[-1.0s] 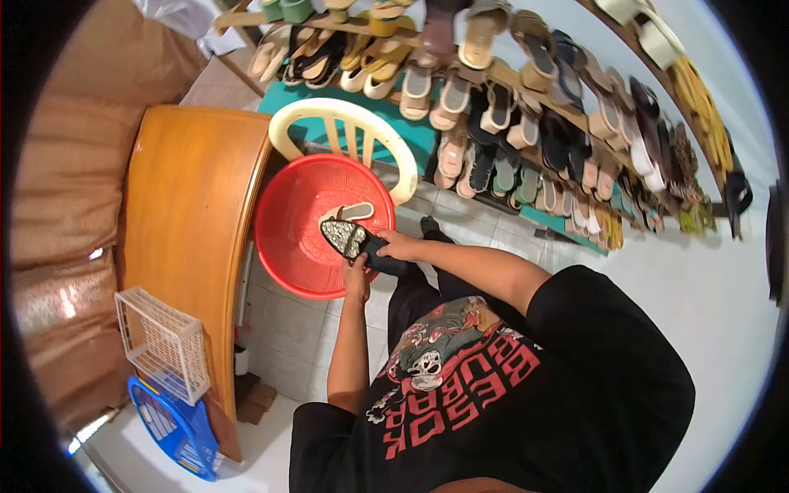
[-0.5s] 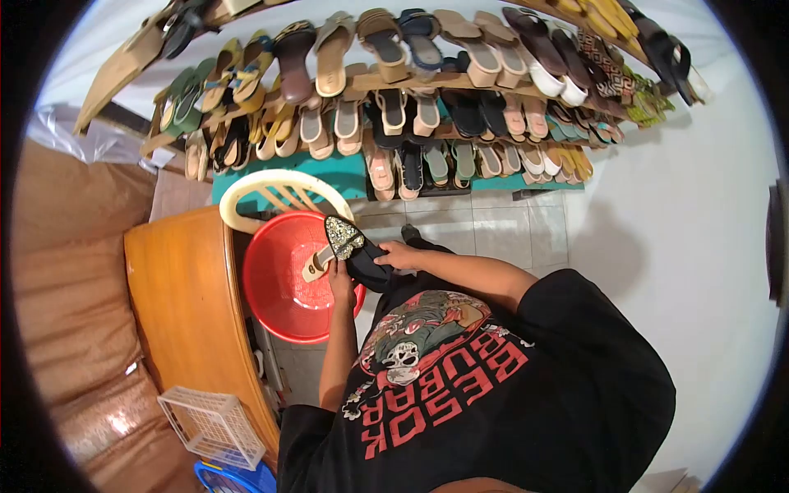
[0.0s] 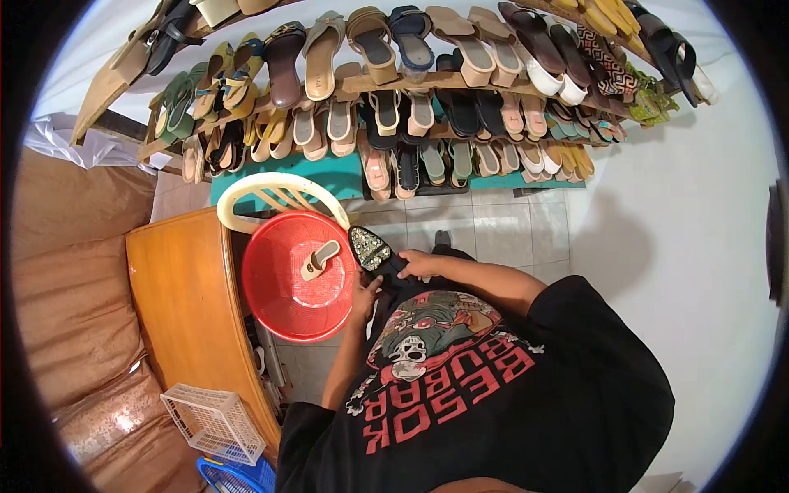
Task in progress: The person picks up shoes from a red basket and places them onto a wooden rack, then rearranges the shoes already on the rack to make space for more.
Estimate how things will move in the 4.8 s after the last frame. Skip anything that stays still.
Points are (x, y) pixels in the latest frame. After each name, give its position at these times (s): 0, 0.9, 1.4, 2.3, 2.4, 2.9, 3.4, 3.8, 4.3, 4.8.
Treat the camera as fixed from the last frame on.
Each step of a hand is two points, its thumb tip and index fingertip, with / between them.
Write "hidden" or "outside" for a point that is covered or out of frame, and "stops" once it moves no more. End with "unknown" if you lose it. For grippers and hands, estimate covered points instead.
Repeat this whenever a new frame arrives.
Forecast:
black pointed shoe with glittery toe: (378, 259) (388, 245) (391, 220) (384, 205) (384, 205) (388, 216) (398, 209) (403, 196) (432, 185) (464, 171)
left hand: (379, 277)/(370, 265) (389, 256)/(375, 249) (383, 228)/(379, 222) (371, 209)/(369, 208) (371, 210)/(368, 208) (376, 220)/(372, 217) (389, 216)/(383, 212) (400, 208)/(393, 195) (406, 179)/(415, 184) (436, 164)/(442, 179)
right hand: (398, 278)/(398, 268) (418, 172)/(424, 157) (409, 159)/(414, 157) (421, 156)/(423, 150) (421, 154)/(423, 149) (408, 145)/(416, 142) (418, 164)/(424, 159) (439, 172)/(439, 165) (434, 206)/(433, 197) (470, 181)/(470, 179)

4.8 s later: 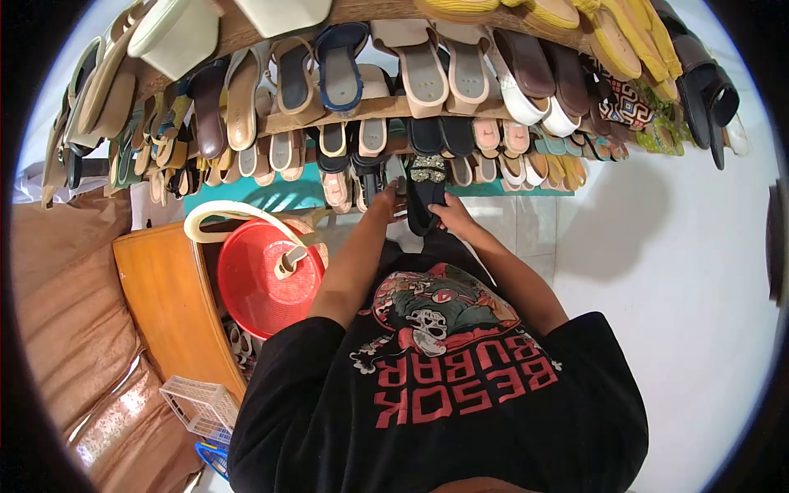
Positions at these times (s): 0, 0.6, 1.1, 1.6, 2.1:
black pointed shoe with glittery toe: (425, 192) (444, 185) (431, 176) (453, 176) (459, 174)
left hand: (397, 179)/(405, 192) (399, 173)/(413, 176) (398, 179)/(404, 181) stops
right hand: (430, 206)/(431, 202) (451, 185)/(456, 180) (439, 158)/(443, 157) (460, 162)/(469, 155) (450, 226)/(450, 224)

